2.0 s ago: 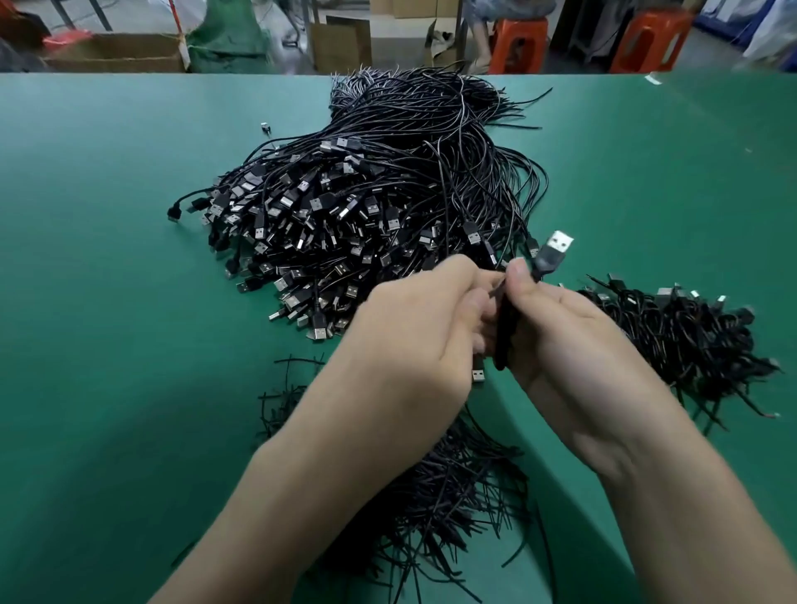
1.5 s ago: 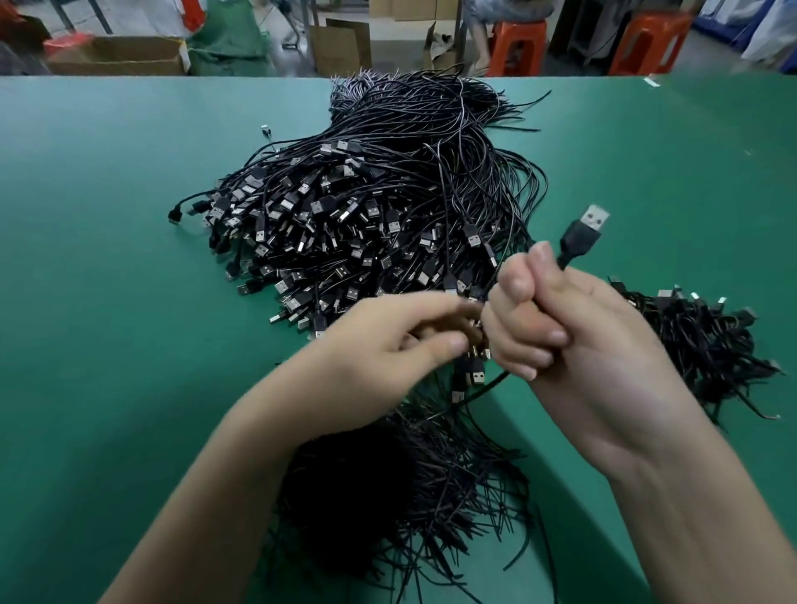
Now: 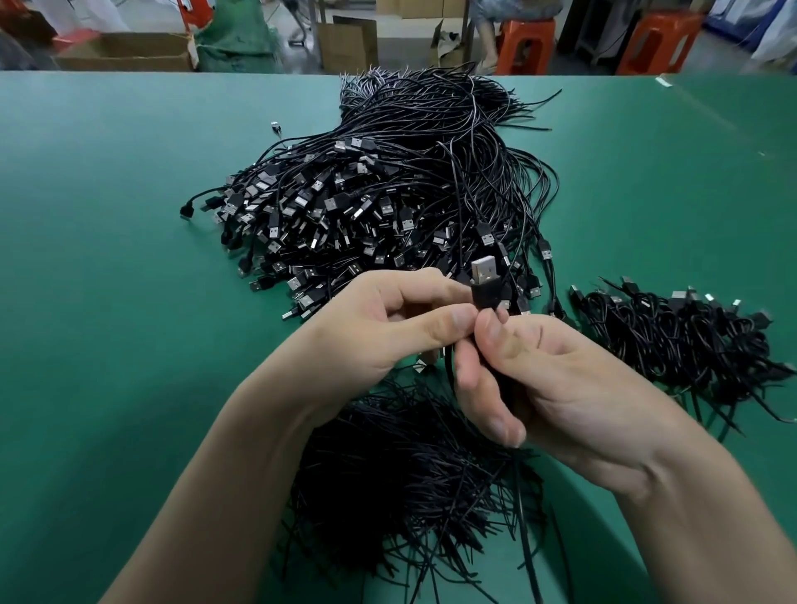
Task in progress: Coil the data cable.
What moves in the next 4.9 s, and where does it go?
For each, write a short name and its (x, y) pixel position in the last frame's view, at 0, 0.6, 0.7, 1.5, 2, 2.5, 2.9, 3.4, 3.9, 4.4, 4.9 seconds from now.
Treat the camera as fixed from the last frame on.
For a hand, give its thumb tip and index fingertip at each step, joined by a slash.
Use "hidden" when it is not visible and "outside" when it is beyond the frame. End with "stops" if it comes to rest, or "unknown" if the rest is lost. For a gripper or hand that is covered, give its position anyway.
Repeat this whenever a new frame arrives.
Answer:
black USB data cable: (491, 346) (470, 338) (468, 331) (452, 316) (473, 297) (470, 289) (464, 299) (463, 308) (504, 279) (512, 273) (513, 273)
left hand: (462, 310)/(486, 318) (454, 297)/(465, 329) (445, 292)/(461, 312) (449, 255)/(460, 275) (454, 253)/(470, 272) (479, 267)/(504, 285) (477, 254)/(519, 277) (469, 259)/(497, 283) (449, 394)/(463, 390) (442, 404)/(452, 401) (432, 394)/(431, 390)
right hand: (476, 309)/(464, 386) (468, 332)/(432, 362) (467, 322)/(439, 348) (450, 296)/(419, 348) (454, 296)/(446, 349) (469, 295)/(461, 313) (468, 291)/(455, 341) (469, 289)/(453, 341) (503, 285)/(502, 338) (509, 284)/(507, 331) (510, 282)/(505, 331)

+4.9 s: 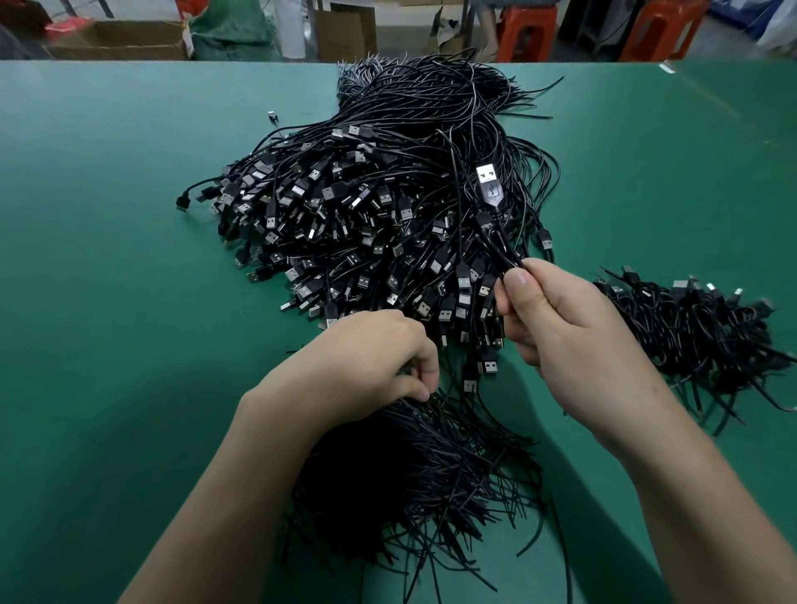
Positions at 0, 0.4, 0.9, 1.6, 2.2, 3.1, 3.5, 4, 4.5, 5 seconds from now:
black USB data cable: (512, 262) (512, 260) (493, 267) (484, 267) (485, 265) (491, 263) (488, 280) (484, 286) (483, 287) (489, 279)
black twist tie: (433, 396) (412, 363) (421, 266) (452, 270) (481, 278) (475, 273) (500, 293) (492, 273) (498, 286) (498, 272)
left hand: (431, 384)/(430, 380) (419, 369)/(416, 352) (412, 265)/(411, 268) (436, 261)/(448, 283) (472, 288)/(488, 287) (462, 283)/(484, 282) (502, 290)/(493, 310) (479, 261)/(505, 284) (479, 287)/(511, 322) (488, 275)/(482, 310)
right hand: (509, 271)/(504, 320) (512, 273)/(503, 321) (488, 279)/(481, 330) (481, 273)/(459, 323) (486, 280)/(491, 322) (490, 269)/(485, 326) (487, 290)/(482, 350) (478, 283)/(479, 342) (495, 286)/(501, 275) (498, 270)/(501, 279)

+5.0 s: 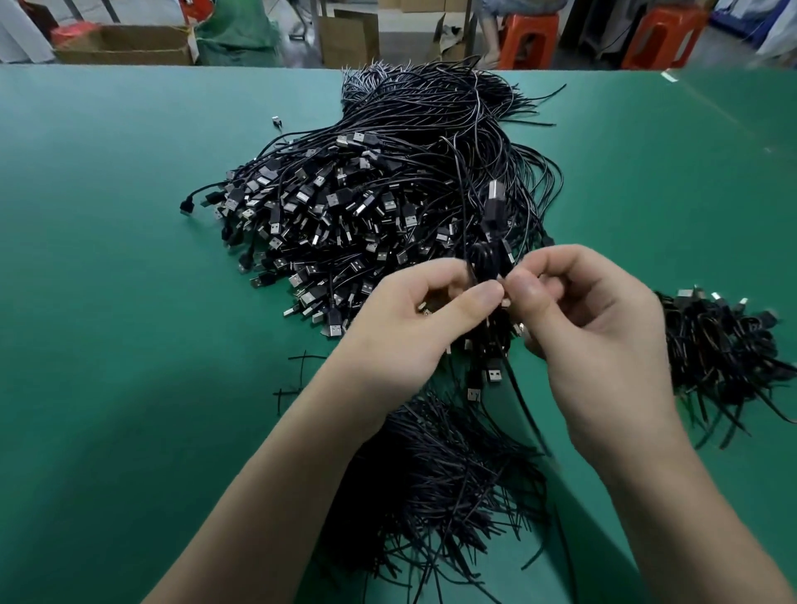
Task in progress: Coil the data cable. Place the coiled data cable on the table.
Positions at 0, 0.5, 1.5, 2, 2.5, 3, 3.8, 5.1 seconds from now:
black USB data cable: (494, 289) (524, 304) (501, 286) (506, 310) (504, 300) (502, 301) (493, 272) hidden
black twist tie: (504, 281) (521, 283) (511, 295) (511, 293) (506, 308) (507, 299) (504, 280) hidden
left hand: (494, 285)/(487, 320) (506, 292)/(512, 278) (508, 312)/(513, 255) (490, 290)/(503, 302) (492, 310)/(521, 279) (502, 312)/(482, 281) (486, 300)/(476, 272) (542, 309)/(529, 330)
right hand: (504, 279)/(507, 289) (526, 271)/(518, 280) (513, 279)/(506, 283) (514, 283)/(506, 286) (502, 303)/(497, 290) (510, 286)/(505, 292) (515, 261)/(483, 278) (505, 302)/(508, 334)

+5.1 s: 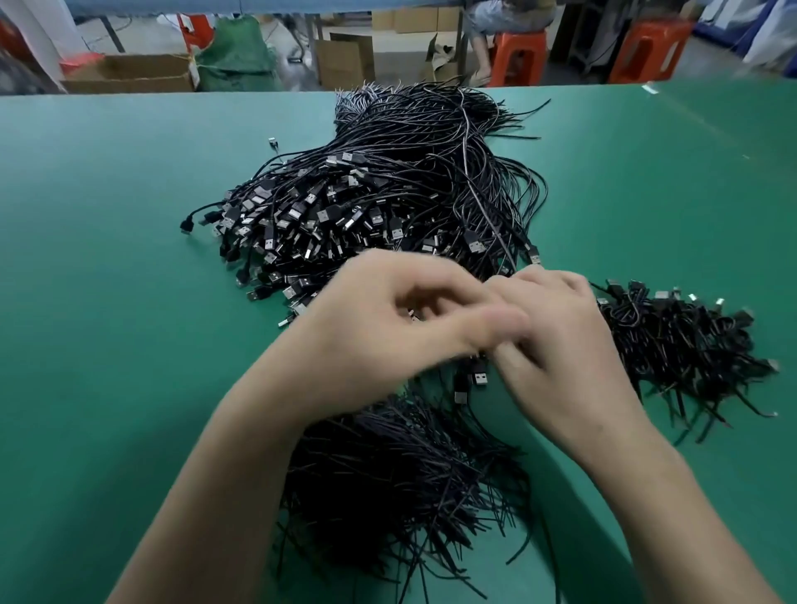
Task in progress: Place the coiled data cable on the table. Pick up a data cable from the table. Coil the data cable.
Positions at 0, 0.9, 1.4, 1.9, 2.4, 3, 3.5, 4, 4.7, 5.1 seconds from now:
black USB data cable: (504, 255) (616, 272) (490, 342) (558, 316) (467, 357) (576, 313) (560, 287) (474, 355) (523, 307) (466, 346)
left hand: (504, 310)/(497, 331) (500, 354)/(501, 371) (454, 310)/(423, 331) (527, 360)/(512, 396) (460, 306)/(440, 345) (494, 337)/(489, 373) (495, 372)/(473, 399) (441, 290)/(417, 337) (412, 293)/(441, 275) (453, 319)/(468, 329)
right hand: (480, 306)/(485, 336) (634, 197)/(604, 336) unknown

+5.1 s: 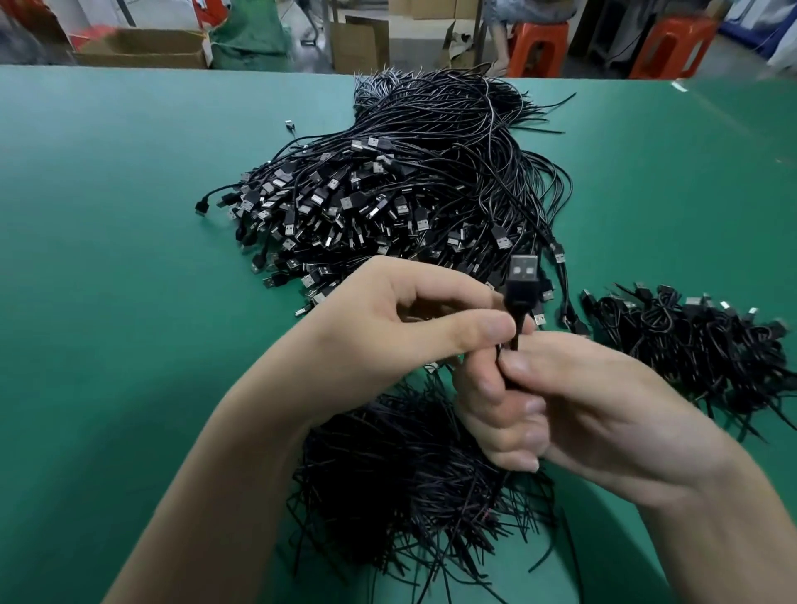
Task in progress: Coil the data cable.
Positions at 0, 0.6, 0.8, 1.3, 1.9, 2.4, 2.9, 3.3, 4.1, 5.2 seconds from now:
black USB data cable: (511, 349) (493, 317) (500, 315) (469, 329) (477, 317) (488, 284) (483, 291) (512, 274) (524, 269) (514, 270)
black twist tie: hidden hidden hidden hidden hidden hidden hidden hidden (441, 399) (490, 294)
left hand: (495, 319)/(507, 330) (483, 282)/(478, 306) (480, 289)/(488, 291) (474, 287)/(476, 297) (478, 275)/(483, 288) (518, 277)/(493, 330) (505, 264)/(536, 279) (460, 353)/(481, 354) (437, 380)/(444, 384) (474, 306)/(501, 287)
right hand: (484, 355)/(487, 394) (486, 309)/(487, 336) (495, 294)/(503, 332) (491, 309)/(471, 325) (455, 313)/(447, 377) (496, 301)/(471, 310) (489, 302)/(491, 358) (513, 286)/(510, 340) (525, 280)/(514, 335) (510, 280)/(503, 337)

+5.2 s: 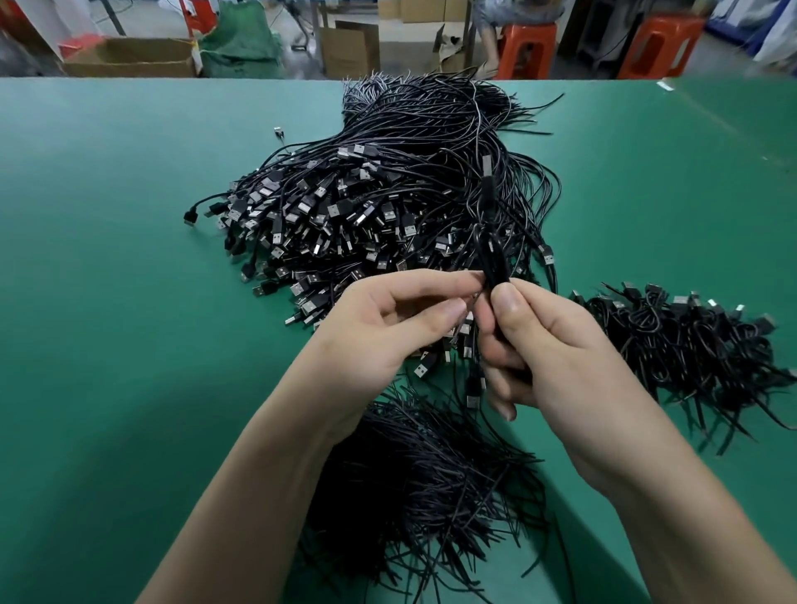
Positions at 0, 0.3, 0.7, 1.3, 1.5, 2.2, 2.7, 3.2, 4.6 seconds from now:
black USB data cable: (497, 276) (481, 287) (487, 307) (474, 306) (487, 307) (497, 288) (518, 324) (500, 308) (500, 291)
black twist tie: (474, 300) (485, 310) (502, 303) (483, 311) (498, 302) (501, 307) (518, 313) (507, 311) (510, 306)
left hand: (459, 312)/(485, 294) (469, 309)/(475, 299) (475, 303)/(482, 325) (475, 306)/(485, 347) (487, 303)/(505, 352) (486, 306)/(463, 221) (509, 307)/(533, 311) (517, 344)/(518, 311) (495, 319)/(506, 287)
right hand: (494, 286)/(487, 344) (479, 298)/(481, 358) (482, 308)/(494, 382) (489, 309)/(490, 298) (503, 291)/(508, 305) (505, 292)/(501, 305) (513, 289)/(511, 301) (500, 293)/(510, 307) (509, 301)/(512, 313)

